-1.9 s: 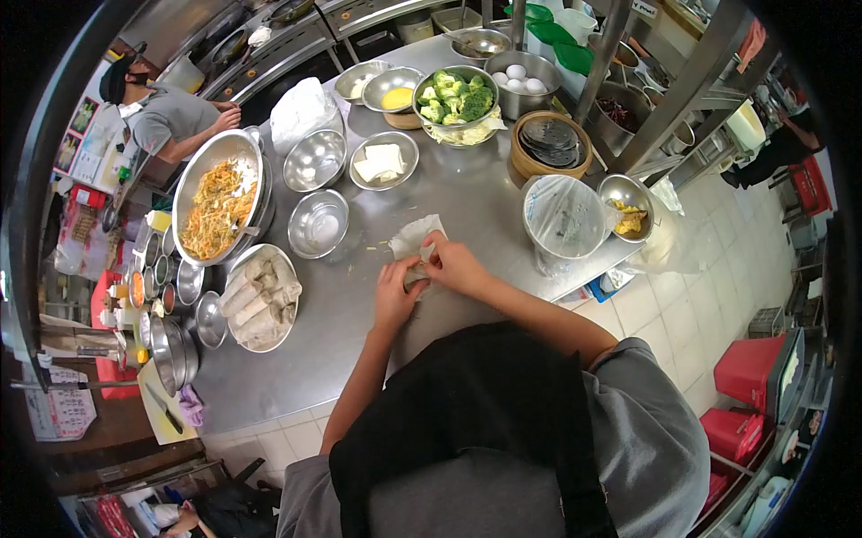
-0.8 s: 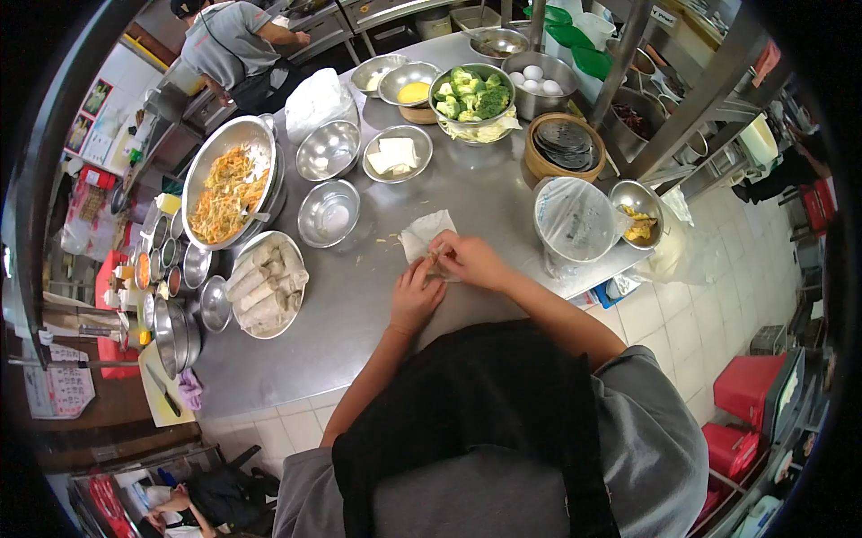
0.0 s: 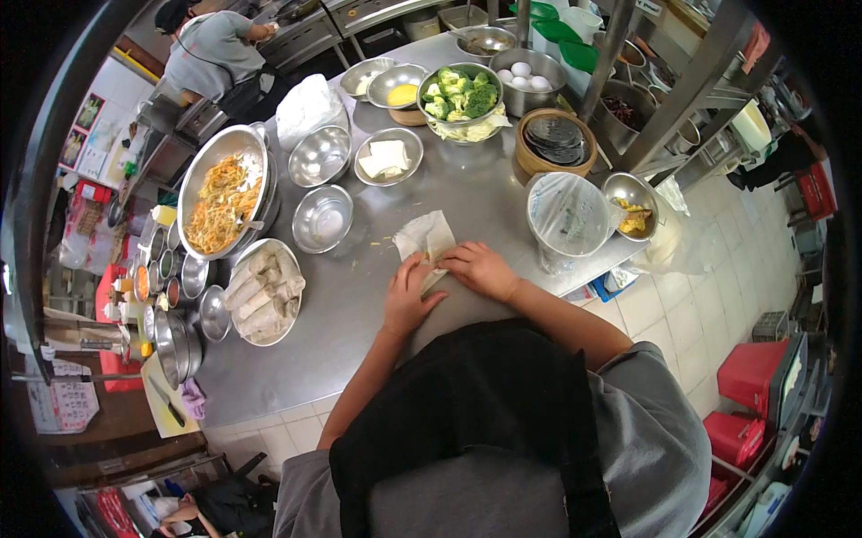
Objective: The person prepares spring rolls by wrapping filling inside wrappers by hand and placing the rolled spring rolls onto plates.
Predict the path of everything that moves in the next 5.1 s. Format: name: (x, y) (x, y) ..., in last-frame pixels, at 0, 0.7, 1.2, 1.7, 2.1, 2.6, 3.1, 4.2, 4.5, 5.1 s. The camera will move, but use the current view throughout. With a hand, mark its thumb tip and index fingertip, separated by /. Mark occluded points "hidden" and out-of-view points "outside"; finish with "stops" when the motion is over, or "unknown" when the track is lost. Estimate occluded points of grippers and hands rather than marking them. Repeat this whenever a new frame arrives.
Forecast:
left hand: (440, 288)/(428, 269) (424, 275)/(421, 266) (416, 258)/(417, 250) (416, 260)/(431, 249) (414, 263)/(431, 248) (413, 258)/(428, 247) (411, 251)/(416, 246) (434, 271)/(429, 251) (435, 270)/(430, 251) (432, 263)/(429, 248)
right hand: (455, 275)/(443, 266) (452, 265)/(443, 256) (447, 253)/(447, 250) (443, 244)/(439, 242) (441, 232)/(438, 227) (446, 265)/(437, 254) (445, 270)/(434, 248) (430, 250)/(424, 250) (428, 244)/(416, 238) (439, 222)/(429, 218)

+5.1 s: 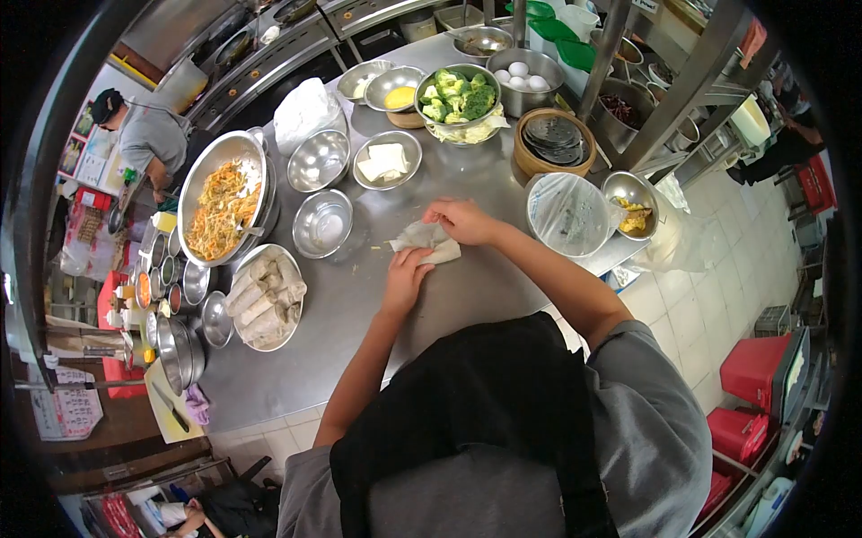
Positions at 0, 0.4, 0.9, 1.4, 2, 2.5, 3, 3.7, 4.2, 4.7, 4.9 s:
left hand: (432, 267)/(429, 251) (431, 266)/(428, 251) (428, 262)/(426, 247) (432, 266)/(431, 243) (430, 263)/(430, 239) (426, 263)/(422, 243) (394, 256)/(388, 247) (404, 247)/(400, 241) (416, 246)/(411, 238) (426, 263)/(418, 242) (424, 264)/(417, 243)
right hand: (438, 225)/(428, 221) (449, 269)/(437, 249) (446, 262)/(438, 250) (444, 257)/(437, 245) (450, 258)/(439, 240) (442, 260)/(428, 239) (435, 259)/(424, 241) (440, 259)/(426, 249) (439, 258)/(426, 246) (443, 256)/(430, 239) (445, 257)/(432, 239)

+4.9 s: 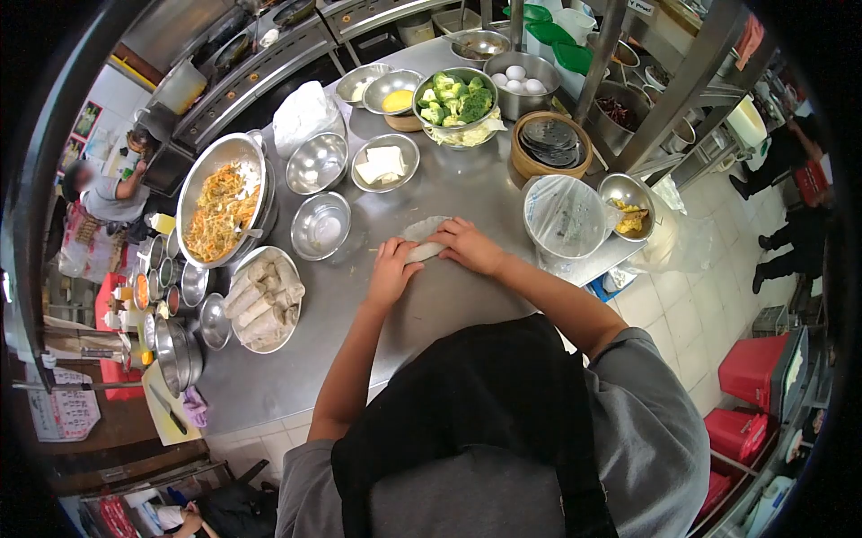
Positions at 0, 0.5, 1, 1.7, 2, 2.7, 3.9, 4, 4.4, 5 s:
right hand: (443, 259)/(430, 241) (445, 265)/(438, 249) (357, 229)/(346, 233) (412, 225)/(397, 239) (436, 237)/(416, 250) (404, 226)/(389, 239) (448, 223)/(422, 238) (450, 229)/(423, 244) (477, 218)/(449, 233) (339, 229)/(332, 233)

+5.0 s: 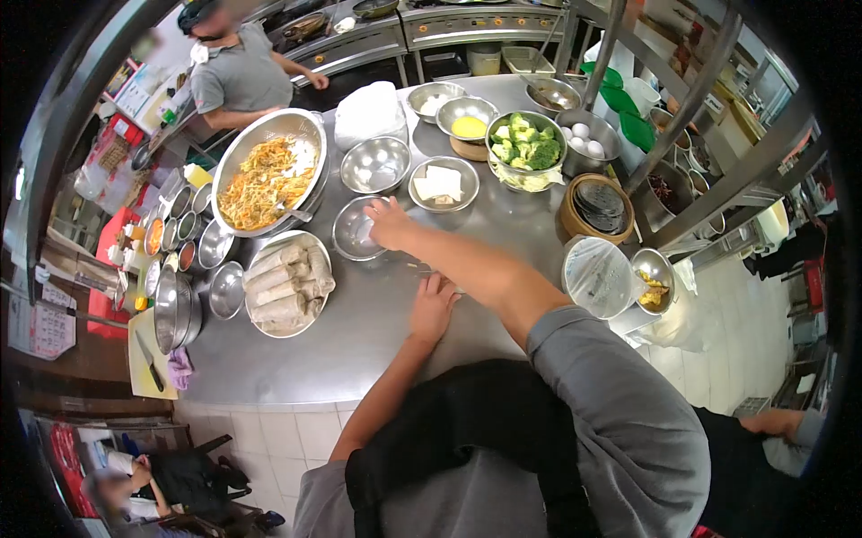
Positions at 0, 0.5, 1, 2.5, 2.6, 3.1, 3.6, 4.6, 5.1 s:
spring roll in pale wrapper: (468, 281) (467, 283) (468, 282) (462, 270) (463, 269) (459, 262) (464, 257) (472, 263) (465, 275)
left hand: (457, 297)/(458, 277) (457, 296)/(451, 283) (460, 298)/(456, 280) (461, 280)/(462, 259) (461, 282)/(462, 259) (454, 278)/(456, 251) (448, 270)/(453, 246) (462, 281)/(465, 256) (454, 290)/(457, 264)
right hand: (383, 235)/(374, 237) (482, 268)/(463, 277) (504, 266)/(479, 269) (484, 279)/(471, 263) (482, 278)/(470, 260) (482, 272)/(473, 257) (483, 268)/(475, 247) (483, 272)/(480, 251) (481, 283)/(476, 267)

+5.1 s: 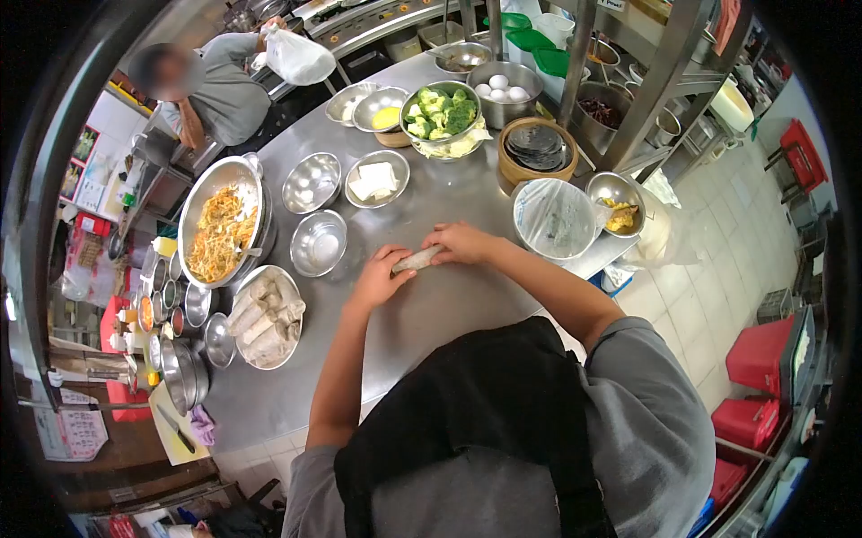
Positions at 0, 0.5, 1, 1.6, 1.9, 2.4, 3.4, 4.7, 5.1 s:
spring roll in pale wrapper: (419, 258) (428, 242) (430, 242) (423, 247) (381, 264) (316, 342) (257, 332) (248, 319) (248, 319)
left hand: (412, 275)/(408, 250) (425, 261)/(419, 225) (426, 262)/(421, 233) (422, 264)/(415, 244) (391, 275)/(373, 264) (325, 352)/(305, 342) (259, 344)/(251, 324) (348, 322)/(341, 320) (413, 318)/(410, 302)
right hand: (436, 261)/(427, 247) (451, 241)/(443, 226) (459, 248)/(449, 233) (460, 245)/(451, 226) (457, 246)/(448, 229) (449, 253)/(437, 240) (454, 258)/(443, 247) (444, 274)/(432, 264) (460, 319)/(448, 316)

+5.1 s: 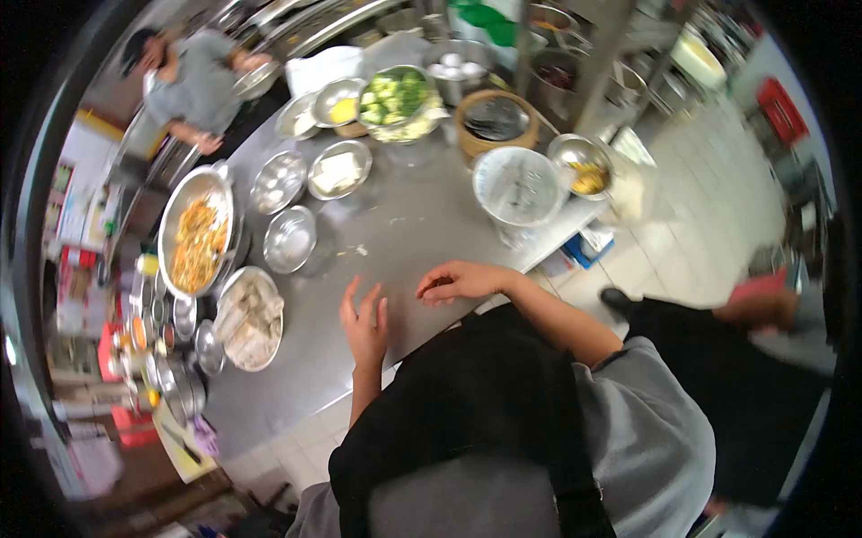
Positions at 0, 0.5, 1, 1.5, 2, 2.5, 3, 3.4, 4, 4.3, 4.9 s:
empty white plate: hidden hidden hidden hidden hidden hidden hidden hidden (560, 310) (563, 349) (328, 345)
left hand: (383, 301)/(378, 286) (425, 350)/(431, 339) (409, 393)/(407, 375) (497, 347)/(501, 332) (507, 264)/(504, 265) (508, 266)/(504, 269) (507, 271)/(503, 275) (505, 279)/(500, 283) (511, 351)/(500, 330) (509, 381)/(508, 367) (329, 405)/(326, 390)
right hand: (429, 297)/(418, 295) (501, 334)/(495, 334) (521, 223)/(518, 223) (525, 227)/(522, 227) (534, 231)/(531, 230) (546, 231)/(542, 229) (554, 224)/(550, 220) (554, 233)/(551, 229) (597, 329)/(593, 321) (615, 362)/(611, 355) (374, 292)/(365, 278)

